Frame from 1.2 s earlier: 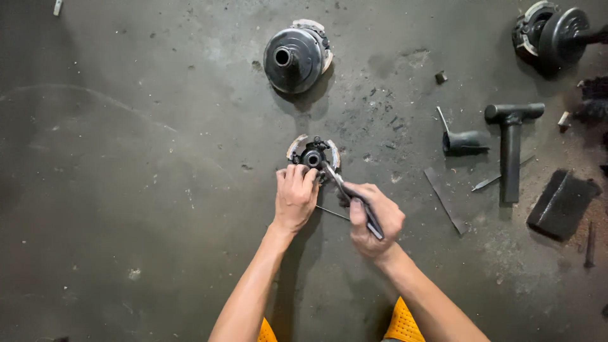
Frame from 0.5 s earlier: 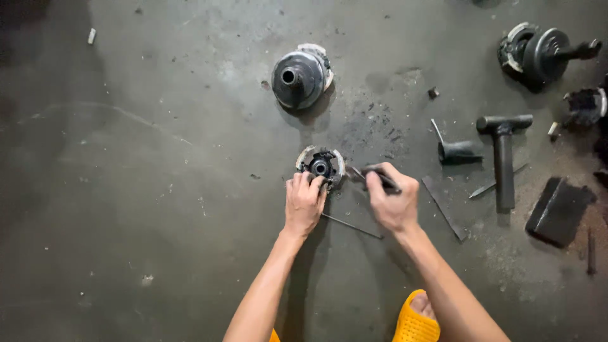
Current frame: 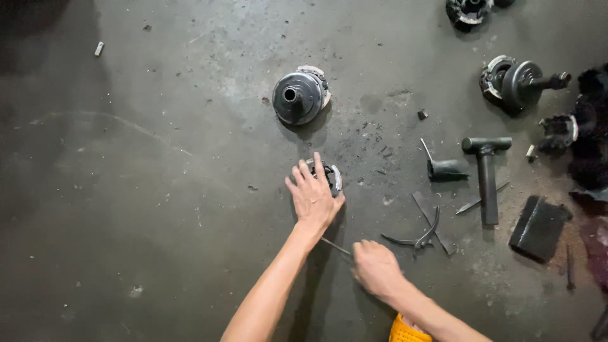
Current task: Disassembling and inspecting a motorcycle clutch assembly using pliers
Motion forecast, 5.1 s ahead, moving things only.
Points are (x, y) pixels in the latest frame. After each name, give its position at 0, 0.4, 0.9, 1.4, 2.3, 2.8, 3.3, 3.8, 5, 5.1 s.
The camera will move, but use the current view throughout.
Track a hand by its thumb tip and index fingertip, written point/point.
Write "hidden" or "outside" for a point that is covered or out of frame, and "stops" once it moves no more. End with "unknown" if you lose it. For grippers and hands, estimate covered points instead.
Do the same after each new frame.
round clutch shoe assembly: (320, 181) (317, 187) (328, 193) (331, 195) (327, 197) (324, 188) (331, 191) (319, 184) (311, 173) (312, 174)
dark metal pliers: (418, 237) (418, 237) (418, 237) (418, 237) (418, 237) (418, 237) (400, 237) (409, 216) (353, 190) (363, 198)
thin metal rod: (344, 251) (354, 195) (345, 181) (334, 209) (304, 184) (378, 165) (382, 158) stops
left hand: (343, 197)/(315, 157) (282, 203)/(280, 174) (331, 216)/(309, 177) (323, 199)/(312, 182) (316, 185)/(313, 184) (307, 183)/(297, 174) (336, 210)/(312, 173) (333, 207)/(305, 163) (327, 195)/(300, 158) (326, 196)/(301, 158)
right hand: (357, 270)/(362, 254) (369, 203)/(368, 199) (353, 190)/(361, 191) (342, 219)/(340, 217) (315, 180)/(319, 179) (404, 213)/(418, 201) (399, 244)/(413, 232) (376, 205)/(378, 200) (345, 172)/(337, 172) (348, 174)/(339, 171)

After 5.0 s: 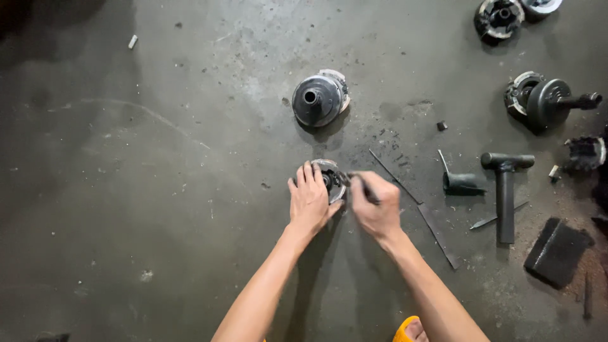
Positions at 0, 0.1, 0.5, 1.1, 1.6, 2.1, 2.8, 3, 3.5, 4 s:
round clutch shoe assembly: (324, 181) (325, 183) (332, 187) (295, 177) (291, 176) (289, 175) (284, 176) (284, 174) (295, 184) (358, 125)
dark metal pliers: (359, 185) (369, 193) (386, 188) (562, 205) (585, 207) (585, 207) (585, 207) (585, 207) hidden hidden
thin metal rod: (395, 177) (395, 177) (395, 177) (395, 177) (395, 177) (395, 177) (395, 177) (404, 162) (556, 200) hidden
T-shaped metal hammer: (505, 192) (505, 192) (505, 192) (505, 192) (499, 178) (559, 184) (594, 187) stops
metal tube tool with thin pin: (462, 183) (462, 183) (462, 183) (462, 183) (462, 183) (493, 160) (607, 211) stops
left hand: (338, 206)/(315, 167) (338, 206)/(315, 167) (339, 217)/(322, 168) (313, 197)/(280, 166) (307, 196)/(275, 164) (305, 196)/(273, 166) (301, 196)/(269, 164) (299, 195)/(269, 162) (306, 211)/(292, 164) (360, 150)/(363, 104)
right hand: (356, 177)/(348, 177) (359, 179)/(350, 175) (374, 177)/(361, 174) (522, 191)/(528, 216) (475, 198)/(486, 213) (476, 175)/(493, 160) (434, 181)/(441, 178) (392, 174)/(398, 172) (515, 214)/(523, 222) (548, 112)/(548, 117)

